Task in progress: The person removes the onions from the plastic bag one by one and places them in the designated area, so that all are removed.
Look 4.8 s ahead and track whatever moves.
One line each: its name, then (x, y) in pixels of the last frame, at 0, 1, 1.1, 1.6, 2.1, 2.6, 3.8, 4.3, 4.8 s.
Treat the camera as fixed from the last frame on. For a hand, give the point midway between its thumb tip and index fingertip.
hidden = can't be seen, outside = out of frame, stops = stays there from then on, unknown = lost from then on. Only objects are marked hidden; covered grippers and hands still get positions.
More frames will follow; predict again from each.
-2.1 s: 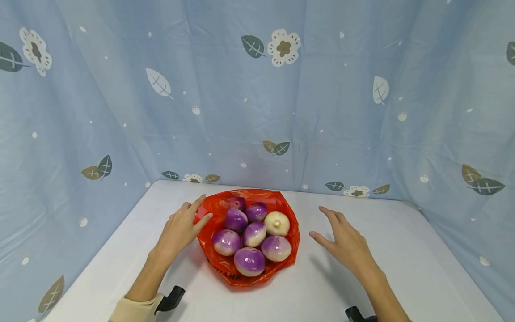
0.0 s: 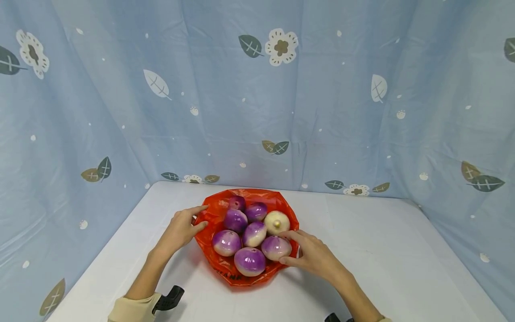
purple and white onion: (276, 248) (276, 247) (277, 246) (281, 238) (294, 227) (306, 219) (321, 219) stops
right hand: (279, 251) (279, 250) (279, 249) (284, 242) (298, 232) (310, 223) (325, 222) stops

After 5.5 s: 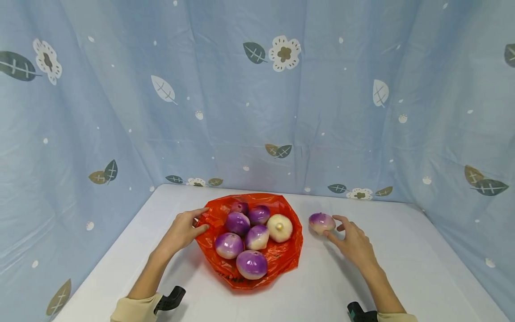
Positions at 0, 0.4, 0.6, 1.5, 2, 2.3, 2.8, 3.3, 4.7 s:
right hand: (330, 228) (330, 226) (330, 225) (324, 223) (315, 222) (307, 222) (296, 221) (287, 225) (278, 232)

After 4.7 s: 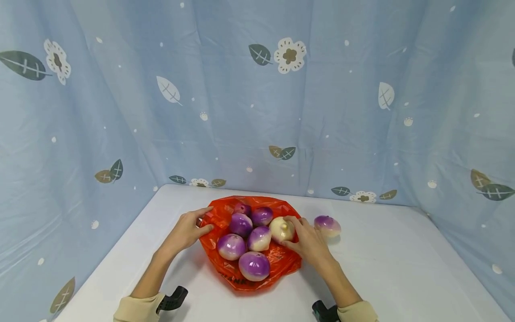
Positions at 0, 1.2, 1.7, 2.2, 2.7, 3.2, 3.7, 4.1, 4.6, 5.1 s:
mostly cream-white onion: (282, 230) (285, 227) (289, 227) (303, 219) (319, 216) (338, 218) (349, 219) (354, 221) (356, 228) (356, 233)
right hand: (281, 234) (284, 231) (290, 230) (305, 223) (321, 220) (340, 222) (352, 222) (357, 224) (359, 231) (357, 235)

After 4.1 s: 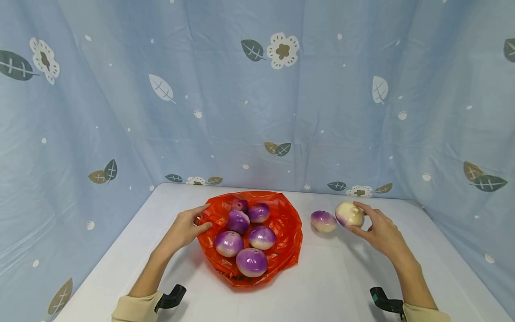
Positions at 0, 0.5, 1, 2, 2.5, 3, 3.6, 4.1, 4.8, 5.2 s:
mostly cream-white onion: (349, 216) (352, 222) (351, 227) stops
right hand: (353, 218) (355, 225) (353, 229) (355, 227) (352, 225) (345, 223) (334, 224) (325, 227) (314, 229) (307, 232)

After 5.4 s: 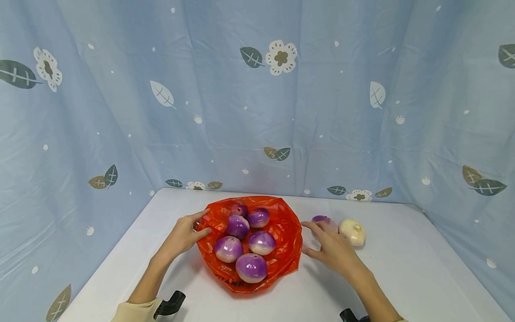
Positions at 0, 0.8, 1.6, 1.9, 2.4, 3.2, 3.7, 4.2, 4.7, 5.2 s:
right hand: (302, 240) (286, 237) (270, 238) (267, 238) (265, 242) (263, 244) (263, 244) (262, 244) (263, 244) (267, 240)

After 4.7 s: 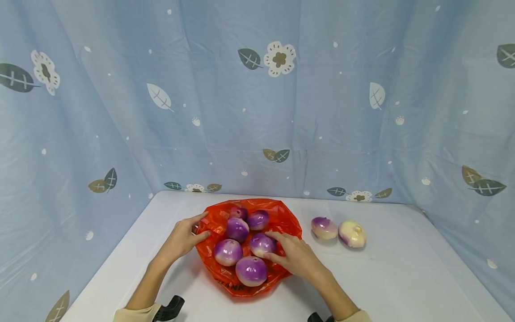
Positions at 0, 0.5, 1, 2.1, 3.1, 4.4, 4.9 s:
purple and white onion: (262, 245) (267, 241) (272, 235) (285, 226) (310, 223) (344, 219) (359, 218)
right hand: (263, 247) (267, 243) (274, 237) (286, 229) (312, 227) (350, 224) (365, 221)

